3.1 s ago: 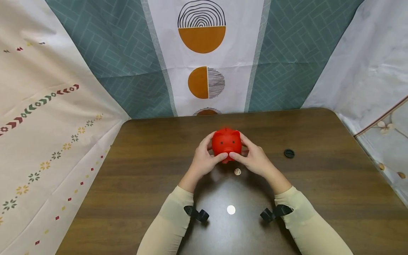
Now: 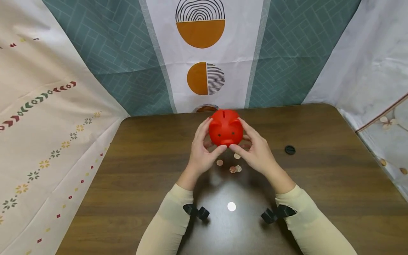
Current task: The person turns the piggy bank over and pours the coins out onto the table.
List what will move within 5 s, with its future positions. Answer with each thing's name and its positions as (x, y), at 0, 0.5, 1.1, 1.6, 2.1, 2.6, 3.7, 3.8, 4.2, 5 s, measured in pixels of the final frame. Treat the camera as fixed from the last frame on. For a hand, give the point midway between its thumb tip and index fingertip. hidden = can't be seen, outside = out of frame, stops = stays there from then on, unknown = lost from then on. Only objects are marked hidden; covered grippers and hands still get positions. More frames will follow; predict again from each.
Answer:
red piggy bank: (226, 128) (225, 136) (225, 136) (225, 139) (226, 128) (223, 137) (227, 139) (227, 136) (227, 127) (225, 134)

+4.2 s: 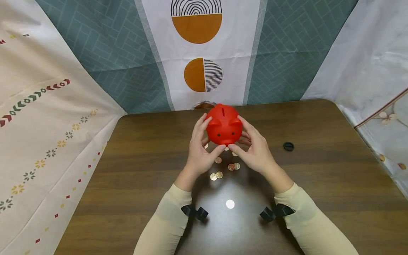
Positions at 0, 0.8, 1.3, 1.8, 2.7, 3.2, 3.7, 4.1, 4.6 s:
red piggy bank: (224, 125) (222, 132) (219, 135) (216, 138) (194, 146) (182, 153) (180, 154) stops
left hand: (217, 132) (215, 131) (213, 135) (210, 139) (185, 150) (174, 155) (172, 156) stops
right hand: (231, 132) (229, 133) (225, 137) (223, 141) (200, 149) (189, 154) (186, 156) stops

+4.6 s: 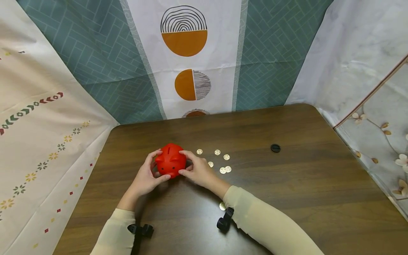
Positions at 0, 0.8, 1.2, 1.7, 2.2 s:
right hand: (177, 162) (179, 163) (203, 167) (224, 177) (217, 179)

